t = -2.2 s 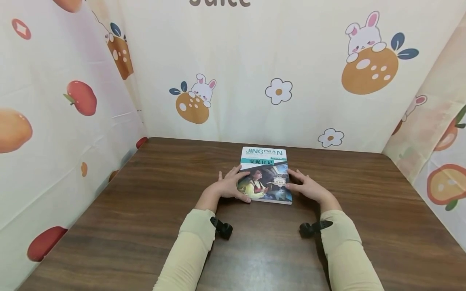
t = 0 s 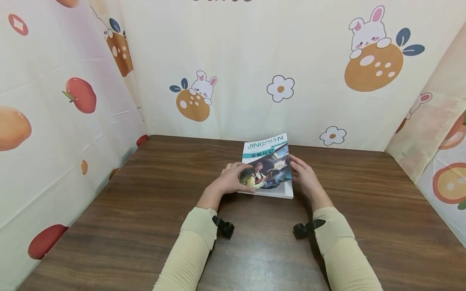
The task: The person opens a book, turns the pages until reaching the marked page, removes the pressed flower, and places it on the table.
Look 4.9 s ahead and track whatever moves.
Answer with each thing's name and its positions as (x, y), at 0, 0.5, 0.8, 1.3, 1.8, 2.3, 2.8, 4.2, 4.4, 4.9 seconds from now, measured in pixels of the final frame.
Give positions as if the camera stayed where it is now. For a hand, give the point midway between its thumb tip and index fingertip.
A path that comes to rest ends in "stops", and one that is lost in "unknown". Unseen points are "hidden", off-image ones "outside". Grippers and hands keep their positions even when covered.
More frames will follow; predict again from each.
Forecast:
teal and white paperback book: (267, 166) (263, 168) (263, 167) (257, 165) (251, 165) (247, 166) stops
left hand: (254, 179) (253, 162) (252, 156) (236, 143) (224, 151) (239, 169) (242, 172) stops
right hand: (292, 158) (261, 162) (257, 165) (264, 163) (296, 159) (286, 171) (285, 175) unknown

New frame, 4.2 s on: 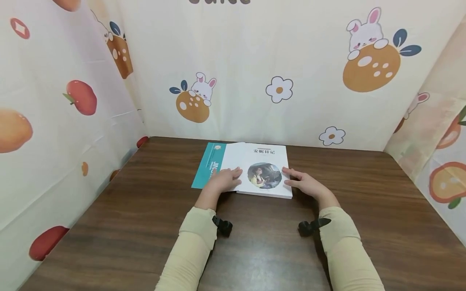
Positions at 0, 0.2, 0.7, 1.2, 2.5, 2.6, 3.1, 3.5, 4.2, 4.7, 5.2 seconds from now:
left hand: (242, 176) (242, 176) (242, 175) (242, 171) (269, 178) (269, 178) (261, 170) (252, 156) (225, 149) (203, 158) (195, 172)

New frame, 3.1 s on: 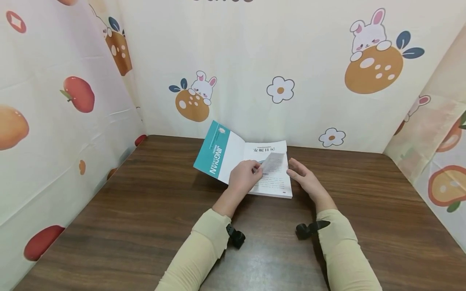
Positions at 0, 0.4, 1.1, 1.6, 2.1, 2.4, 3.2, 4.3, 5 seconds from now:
left hand: (261, 170) (253, 157) (226, 149) (202, 158) (194, 172) (196, 178) (237, 172) (240, 174) (248, 174)
right hand: (290, 166) (291, 167) (288, 173) (286, 179) (286, 180) unknown

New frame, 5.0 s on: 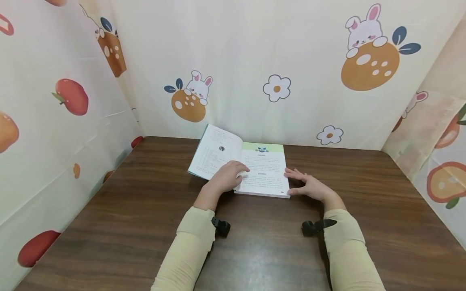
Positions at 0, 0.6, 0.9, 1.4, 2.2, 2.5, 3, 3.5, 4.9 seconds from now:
left hand: (245, 174) (249, 174) (259, 178) (277, 181) (234, 155) (216, 155) (207, 164) (208, 175) unknown
right hand: (287, 184) (286, 184) (286, 181) (285, 177) (288, 173) (287, 174) (286, 176) (286, 179) (284, 180)

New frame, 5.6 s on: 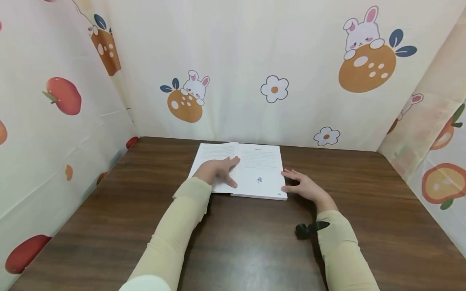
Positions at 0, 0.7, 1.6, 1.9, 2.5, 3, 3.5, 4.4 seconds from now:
left hand: (238, 173) (239, 174) (246, 167) (265, 176) (272, 180) (258, 165) (242, 154) (204, 151)
right hand: (282, 182) (283, 183) (283, 182) (283, 178) (283, 175) (286, 171) (285, 173) (282, 177)

